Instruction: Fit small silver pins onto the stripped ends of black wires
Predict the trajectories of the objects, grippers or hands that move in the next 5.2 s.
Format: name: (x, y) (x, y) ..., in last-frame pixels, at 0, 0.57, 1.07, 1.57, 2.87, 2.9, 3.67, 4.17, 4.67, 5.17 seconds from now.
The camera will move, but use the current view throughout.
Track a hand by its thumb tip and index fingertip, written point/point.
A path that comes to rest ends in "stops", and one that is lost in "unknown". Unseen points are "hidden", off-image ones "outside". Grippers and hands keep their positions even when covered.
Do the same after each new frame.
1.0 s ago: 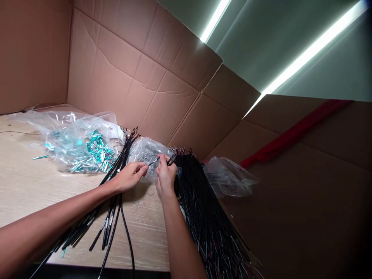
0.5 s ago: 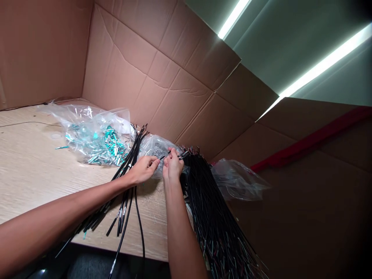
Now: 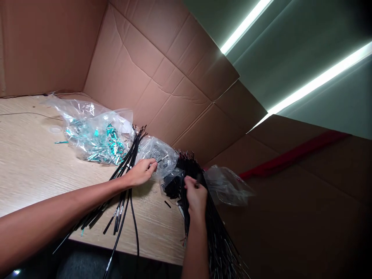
small black snips: (195, 185) (168, 163) (164, 166) hidden (170, 161) (170, 163) (170, 168) (170, 161) (168, 166) (163, 170)
black wire: (133, 211) (133, 210) (134, 211) (139, 210) (136, 208) (136, 208) (114, 206) (112, 207) (110, 209) (109, 211)
right hand: (191, 177)/(190, 176) (164, 159)/(163, 155) (160, 162)/(158, 161) unknown

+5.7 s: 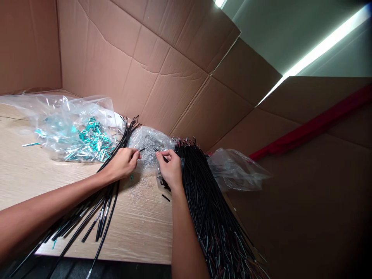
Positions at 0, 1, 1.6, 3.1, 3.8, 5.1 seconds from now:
right hand: (157, 152)/(159, 157) (153, 152)/(155, 158) (150, 154)/(152, 156) (160, 148)/(161, 151) unknown

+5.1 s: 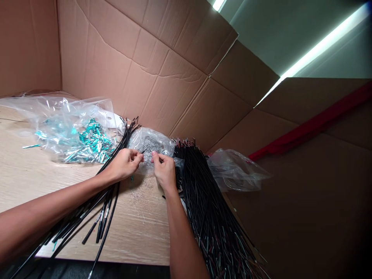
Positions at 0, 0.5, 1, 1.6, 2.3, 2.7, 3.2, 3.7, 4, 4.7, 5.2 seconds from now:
small black snips: (159, 159) (155, 157) (159, 158) (157, 160) (155, 159) (160, 158) (158, 159) (158, 159) (160, 158) (164, 151) (164, 155)
black wire: (90, 211) (89, 210) (90, 209) (90, 208) (88, 210) (89, 211) (88, 211) (87, 211) (92, 201) (92, 202) (88, 199)
left hand: (144, 156)/(143, 163) (144, 150)/(145, 160) (144, 149)/(145, 157) (146, 152)/(146, 160) (142, 156)/(138, 163) (139, 155)/(136, 159) (141, 158)/(138, 162) (144, 156)/(141, 164) (147, 150)/(143, 159) (150, 155)/(145, 166) (145, 168)/(138, 173)
right hand: (153, 152)/(151, 163) (148, 155)/(150, 160) (153, 152)/(151, 160) (150, 154)/(149, 161) (149, 155)/(151, 165) (153, 152)/(153, 162) (151, 151)/(150, 162) (151, 151)/(150, 162) (159, 151)/(154, 160) (154, 150)/(155, 156) (149, 159)/(153, 161)

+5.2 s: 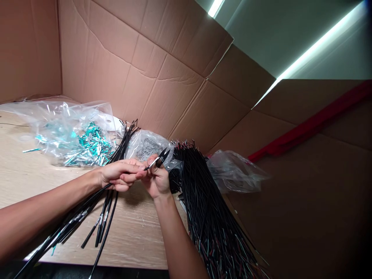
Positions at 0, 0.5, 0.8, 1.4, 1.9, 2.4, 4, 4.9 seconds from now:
small black snips: (163, 157) (163, 154) (201, 152) (128, 129) (160, 152) (161, 152) (160, 154) (161, 157)
black wire: (87, 202) (82, 204) (90, 206) (85, 214) (87, 214) (88, 214) (87, 218) (87, 212)
left hand: (143, 170)/(137, 175) (143, 170)/(134, 176) (148, 161)/(147, 169) (143, 157)/(139, 165) (148, 157)/(148, 161) (147, 155)/(147, 158) (144, 158)/(147, 151) (145, 153)/(146, 157)
right hand: (148, 161)/(152, 163) (154, 156)/(159, 155) (193, 144)/(190, 151) (124, 130)/(120, 129) (149, 149)/(150, 151) (150, 148)/(151, 152) (150, 151)/(150, 151) (155, 150)/(152, 159)

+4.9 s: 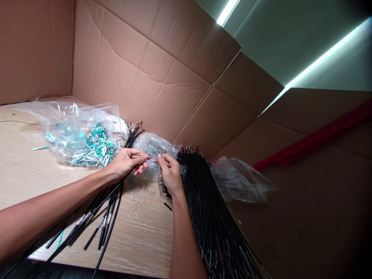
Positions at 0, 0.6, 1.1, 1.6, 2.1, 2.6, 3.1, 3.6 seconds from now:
small black snips: (165, 161) (162, 164) (164, 166) (164, 162) (164, 158) (165, 156) (169, 154) (164, 158)
black wire: (90, 213) (92, 215) (92, 214) (90, 205) (87, 212) (88, 209) (85, 208) (85, 209)
left hand: (149, 156)/(150, 161) (152, 159)/(149, 167) (151, 162)/(146, 171) (149, 157)/(140, 164) (153, 163)/(147, 171) (151, 161)/(147, 167) (147, 161)/(142, 165) (147, 161)/(145, 166)
right hand: (160, 154)/(156, 163) (154, 158)/(149, 162) (156, 160)/(151, 168) (155, 157)/(152, 166) (154, 155)/(155, 157) (156, 156)/(157, 159) (162, 150)/(162, 155) (152, 155)/(153, 159)

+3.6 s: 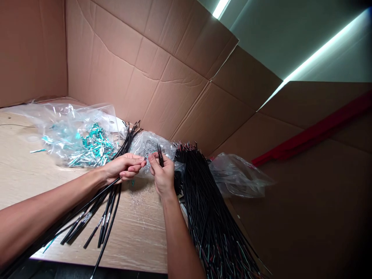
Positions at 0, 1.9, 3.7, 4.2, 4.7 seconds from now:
small black snips: (160, 157) (150, 133) (204, 189) (193, 167) (183, 146)
black wire: hidden hidden (146, 189) (123, 191) (126, 194)
left hand: (144, 160)/(142, 166) (145, 152)/(141, 159) (150, 142)/(142, 156) (149, 156)/(144, 170) (155, 157)/(148, 168)
right hand: (149, 155)/(150, 158) (143, 128)/(141, 130) (200, 187)/(195, 203) unknown

